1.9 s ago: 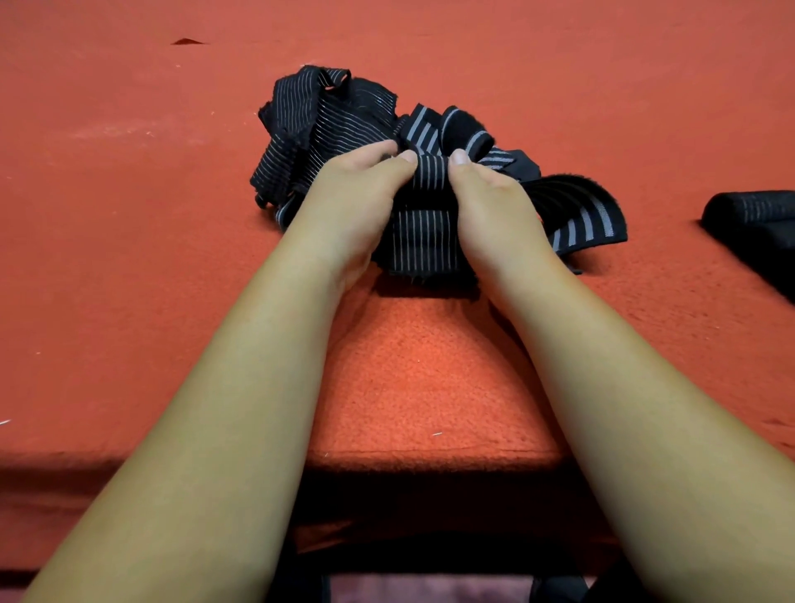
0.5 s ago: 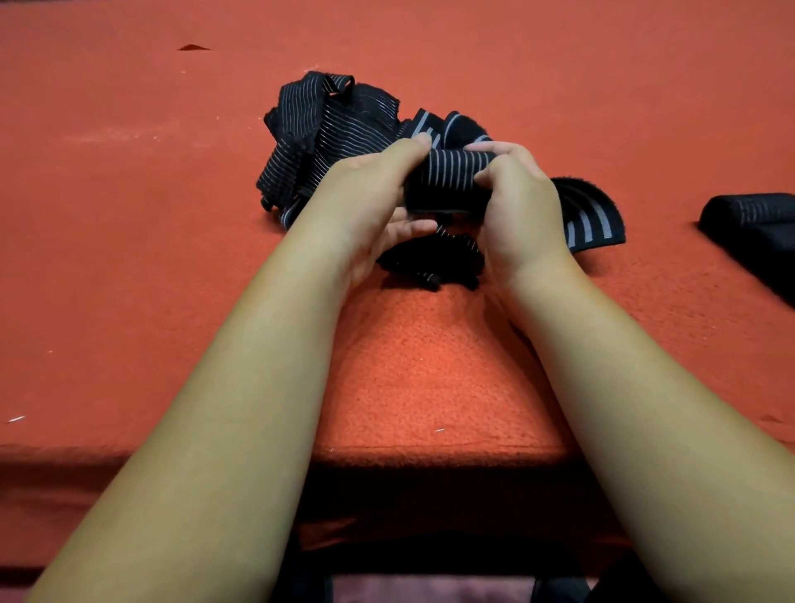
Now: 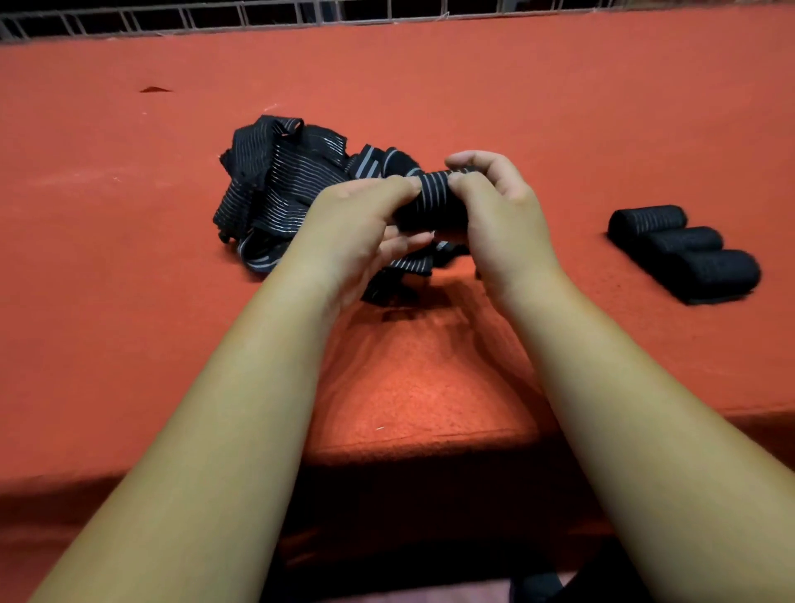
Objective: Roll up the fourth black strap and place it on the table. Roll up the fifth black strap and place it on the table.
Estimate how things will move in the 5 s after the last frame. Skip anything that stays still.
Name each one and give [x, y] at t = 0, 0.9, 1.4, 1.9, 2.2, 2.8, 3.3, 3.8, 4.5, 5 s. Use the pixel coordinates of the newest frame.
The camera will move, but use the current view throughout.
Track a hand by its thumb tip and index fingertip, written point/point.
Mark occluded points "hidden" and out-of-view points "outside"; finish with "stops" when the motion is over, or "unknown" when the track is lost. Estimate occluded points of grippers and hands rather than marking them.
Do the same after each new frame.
black strap with thin white stripes: [435, 201] [663, 201] [750, 288] [724, 305] [723, 303] [738, 302] stops
black strap with thin white stripes: [298, 187] [298, 187] [298, 187] [298, 187] [298, 187] [298, 187] [363, 249] [381, 231] [416, 235] [407, 248]
left hand: [413, 190]/[423, 197] [656, 199]/[647, 209] [754, 288]/[712, 285] [720, 295]/[690, 295] [722, 288]/[684, 294] [543, 251]/[555, 244] [418, 290]/[399, 259] [357, 201]/[359, 248] [381, 243]/[384, 235] [301, 199]/[328, 223]
right hand: [455, 183]/[448, 168] [705, 166]/[698, 167] outside/[777, 282] [761, 264]/[763, 273] [763, 261]/[782, 264] [586, 219]/[575, 224] [436, 251]/[413, 245] [397, 246]/[390, 244] [450, 198]/[438, 197] [465, 179]/[465, 190]

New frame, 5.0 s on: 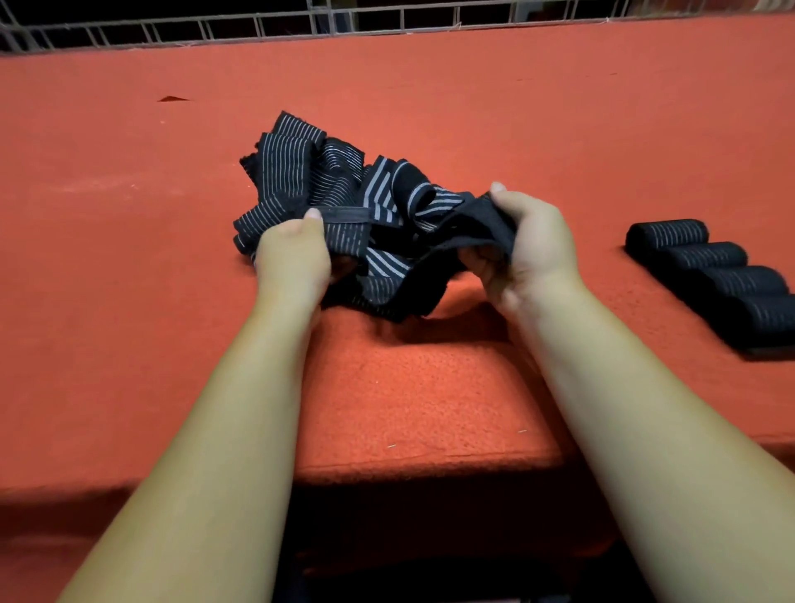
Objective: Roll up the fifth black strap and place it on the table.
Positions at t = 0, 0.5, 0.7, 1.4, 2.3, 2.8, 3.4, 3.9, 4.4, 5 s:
black strap with thin white stripes: [422, 259] [421, 301] [415, 306] [431, 266] [441, 292] [431, 296] [431, 274] [428, 280] [425, 282] [426, 288]
black pinstriped strap with velcro patch: [284, 172] [284, 172] [284, 172] [284, 172] [284, 172] [284, 172] [306, 174] [323, 167] [333, 167] [321, 164]
left hand: [318, 209]/[345, 233] [362, 209]/[371, 202] [380, 225]/[376, 211] [380, 223]/[383, 220] [410, 239]/[404, 237] [410, 223]/[407, 221] [364, 276]/[379, 217] [343, 265]/[346, 214] [330, 264]/[353, 219] [322, 252]/[331, 212]
right hand: [484, 192]/[484, 203] [438, 246]/[445, 273] [399, 269]/[426, 279] [436, 229]/[424, 235] [426, 244]/[418, 245] [413, 250]/[406, 249] [444, 210]/[431, 211] [432, 214]/[409, 216] [430, 227]/[413, 227] [402, 271]/[404, 265]

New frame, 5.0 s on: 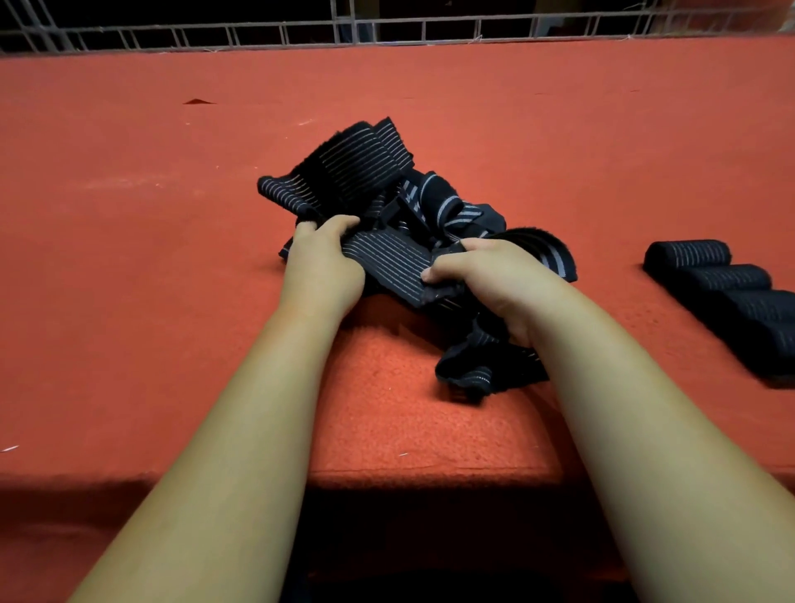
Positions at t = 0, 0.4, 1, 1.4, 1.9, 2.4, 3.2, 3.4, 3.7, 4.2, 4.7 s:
black strap with thin white stripes: [441, 298] [448, 282] [442, 262] [476, 242] [484, 260] [454, 283] [438, 288] [431, 286] [421, 291] [424, 305] [422, 306]
black pinstriped strap with velcro patch: [342, 172] [339, 174] [354, 171] [363, 178] [366, 168] [345, 153] stops
left hand: [339, 258]/[350, 219] [367, 249]/[346, 216] [335, 257]/[315, 200] [322, 271]/[333, 253] [327, 216]/[336, 196] [446, 210]/[446, 194] [417, 208]/[424, 191] [357, 176]/[366, 191] [382, 170]/[393, 170] [411, 210]/[426, 206] [387, 191]/[397, 187]
right hand: [419, 280]/[421, 275] [438, 219]/[446, 230] [465, 172]/[488, 193] [536, 158]/[551, 178] [489, 136]/[468, 158] [448, 178]/[414, 196] [459, 180]/[434, 189] [520, 150]/[495, 150] [443, 177]/[419, 184] [440, 195]/[414, 199] [431, 199]/[410, 204]

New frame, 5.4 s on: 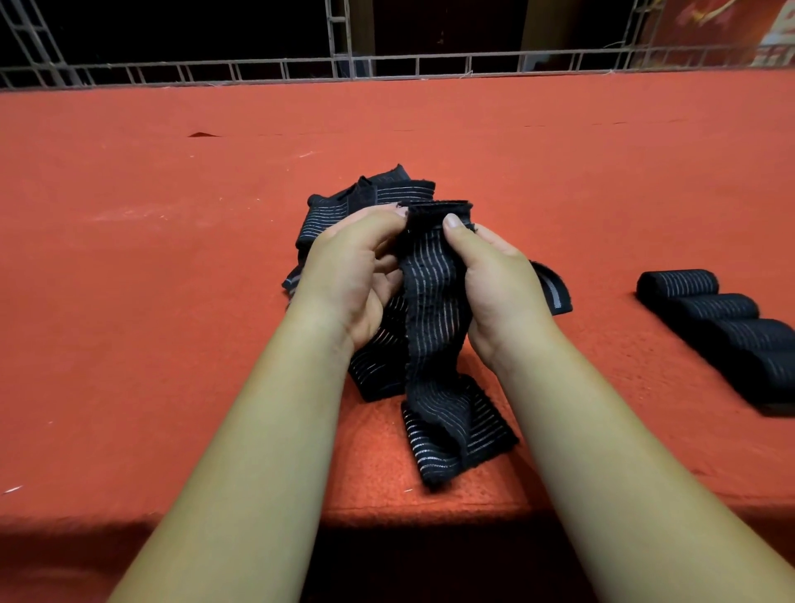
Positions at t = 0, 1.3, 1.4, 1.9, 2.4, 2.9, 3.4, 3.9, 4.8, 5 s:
black strap with thin white stripes: [435, 336] [486, 151] [488, 147] [486, 287] [500, 239] [450, 403] [438, 381] [447, 369] [453, 371] [452, 375]
left hand: [405, 224]/[413, 216] outside unknown
right hand: [447, 227]/[426, 233] outside unknown

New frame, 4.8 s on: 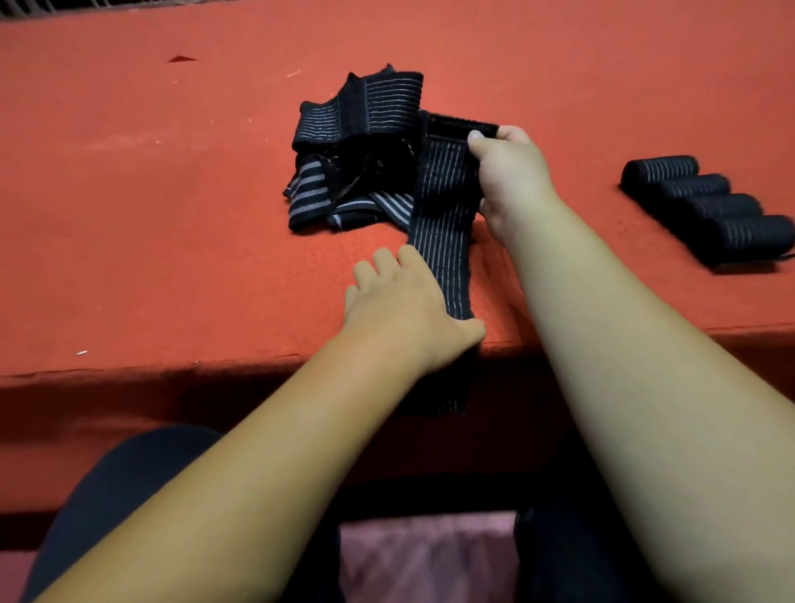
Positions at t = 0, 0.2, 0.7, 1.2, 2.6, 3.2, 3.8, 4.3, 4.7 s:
black strap with thin white stripes: [442, 249] [441, 251] [442, 249] [445, 254] [437, 269] [436, 270] [435, 270] [440, 271] [442, 268]
left hand: [483, 323]/[410, 273] [479, 327]/[416, 279] [473, 323]/[420, 282] [466, 350]/[421, 291] [430, 164]/[428, 142] [436, 172]/[437, 150] [429, 166]/[431, 144] [442, 165]/[431, 142] [446, 149]/[441, 138]
right hand: [472, 141]/[473, 136] [474, 150]/[478, 144] [475, 161]/[475, 153] [472, 156]/[473, 151] [470, 157]/[461, 147] [474, 140]/[457, 166] [470, 146]/[458, 161] [487, 144]/[469, 156] [492, 148]/[475, 141]

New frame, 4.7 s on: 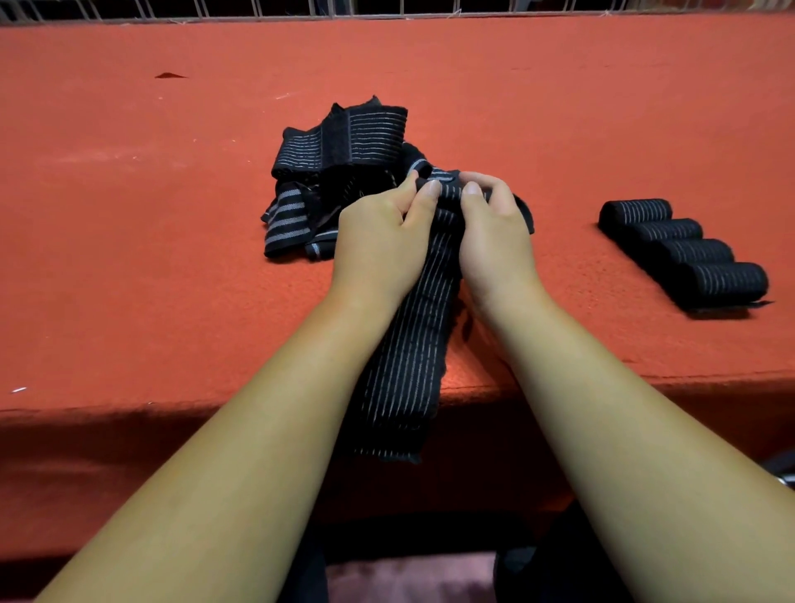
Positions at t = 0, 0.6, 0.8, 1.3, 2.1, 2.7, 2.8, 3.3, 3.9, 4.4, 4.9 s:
black strap with thin white stripes: [420, 305] [413, 303] [415, 304] [410, 307] [414, 305] [419, 300] [421, 298] [422, 291] [429, 279] [432, 266] [428, 269]
left hand: [426, 185]/[421, 174] [414, 207]/[413, 179] [412, 195]/[418, 201] [400, 202]/[412, 185] [410, 219]/[416, 190] [412, 199]/[429, 209] [413, 200]/[433, 208] [409, 221]/[416, 195] [418, 211]/[438, 210] [449, 253]/[439, 252] [430, 265]/[433, 250]
right hand: [472, 187]/[456, 178] [456, 176]/[430, 204] [458, 188]/[445, 188] [446, 182]/[422, 215] [456, 182]/[429, 208] [451, 207]/[445, 197] [452, 200]/[448, 189] [461, 185]/[425, 212] [466, 187]/[460, 177] [472, 192]/[463, 180] [457, 194]/[449, 182]

